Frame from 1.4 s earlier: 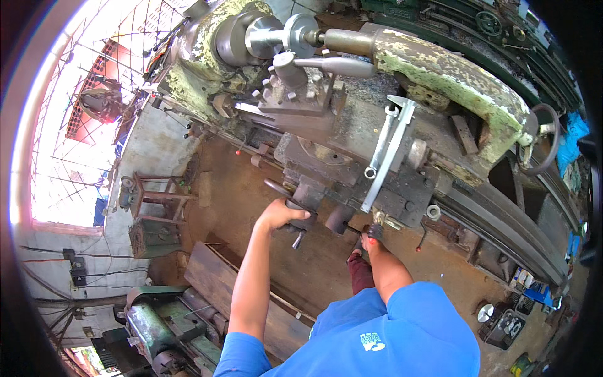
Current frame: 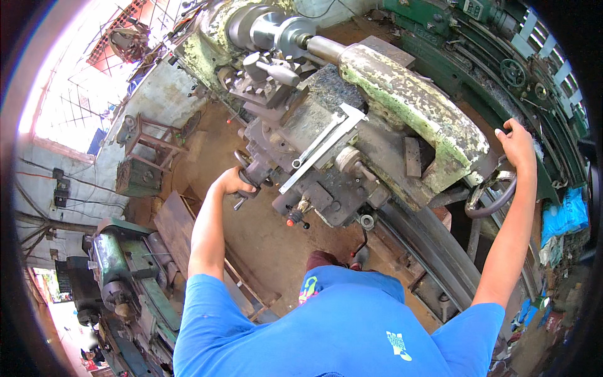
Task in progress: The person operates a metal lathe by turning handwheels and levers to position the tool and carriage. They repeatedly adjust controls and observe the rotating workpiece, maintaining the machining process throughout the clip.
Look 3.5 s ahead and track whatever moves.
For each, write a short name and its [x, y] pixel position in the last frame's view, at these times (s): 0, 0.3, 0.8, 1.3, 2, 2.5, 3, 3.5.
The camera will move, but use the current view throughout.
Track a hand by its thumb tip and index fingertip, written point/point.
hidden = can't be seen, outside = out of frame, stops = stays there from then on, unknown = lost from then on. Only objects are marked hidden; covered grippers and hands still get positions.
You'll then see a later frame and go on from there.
left hand: [253, 192]/[247, 175] [254, 192]/[245, 175] [256, 192]/[242, 172] [257, 193]/[239, 172] stops

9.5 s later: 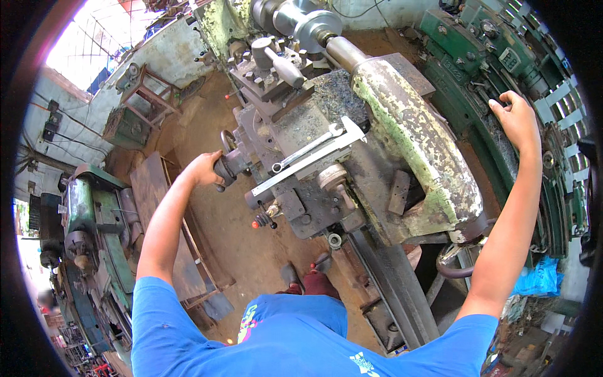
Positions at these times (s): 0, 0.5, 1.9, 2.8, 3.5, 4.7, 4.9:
right hand: [491, 102]/[502, 100] [500, 93]/[512, 95] [543, 83]/[545, 83] [541, 83]/[543, 85] [537, 81]/[540, 81] [534, 79]/[536, 77] unknown

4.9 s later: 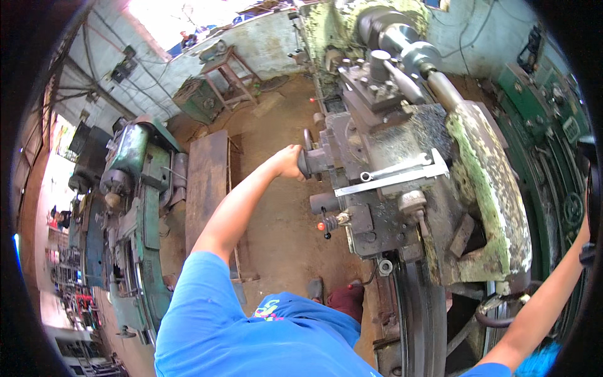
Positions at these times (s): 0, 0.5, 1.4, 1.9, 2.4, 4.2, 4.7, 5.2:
cross-slide handwheel with crank handle: [303, 163] [303, 165] [301, 164] [301, 164] [301, 164] [278, 174] [278, 174] [289, 170]
left hand: [302, 179]/[300, 151] [300, 182]/[298, 152] [298, 181]/[296, 145] [299, 180]/[296, 145] [300, 179]/[296, 146] [400, 341]/[406, 322] [394, 359]/[396, 335] [389, 224]/[369, 208]

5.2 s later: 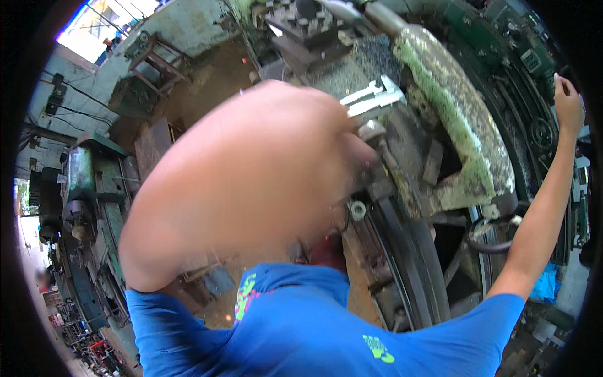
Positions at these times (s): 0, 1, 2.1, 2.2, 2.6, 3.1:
cross-slide handwheel with crank handle: [227, 133] [245, 125] stops
left hand: [348, 158]/[320, 145] [242, 145]/[234, 114] [242, 145]/[235, 108] stops

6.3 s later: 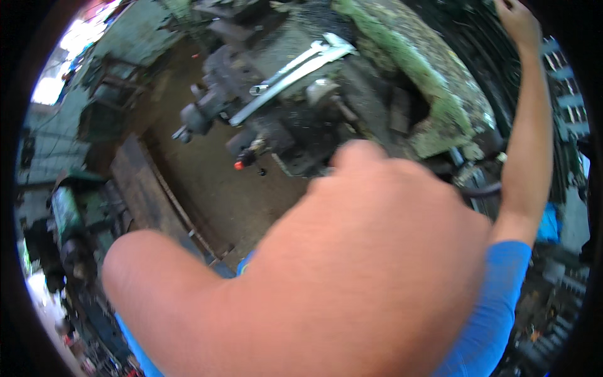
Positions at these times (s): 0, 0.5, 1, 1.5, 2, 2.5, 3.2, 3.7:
cross-slide handwheel with crank handle: [188, 123] [188, 123] [188, 123] [199, 118] stops
left hand: [389, 310]/[394, 280] [366, 326]/[367, 296] [293, 243]/[275, 219] [204, 134]/[192, 108] [208, 134]/[193, 109] [207, 134]/[191, 108] [209, 132]/[189, 104] [209, 131]/[189, 104]

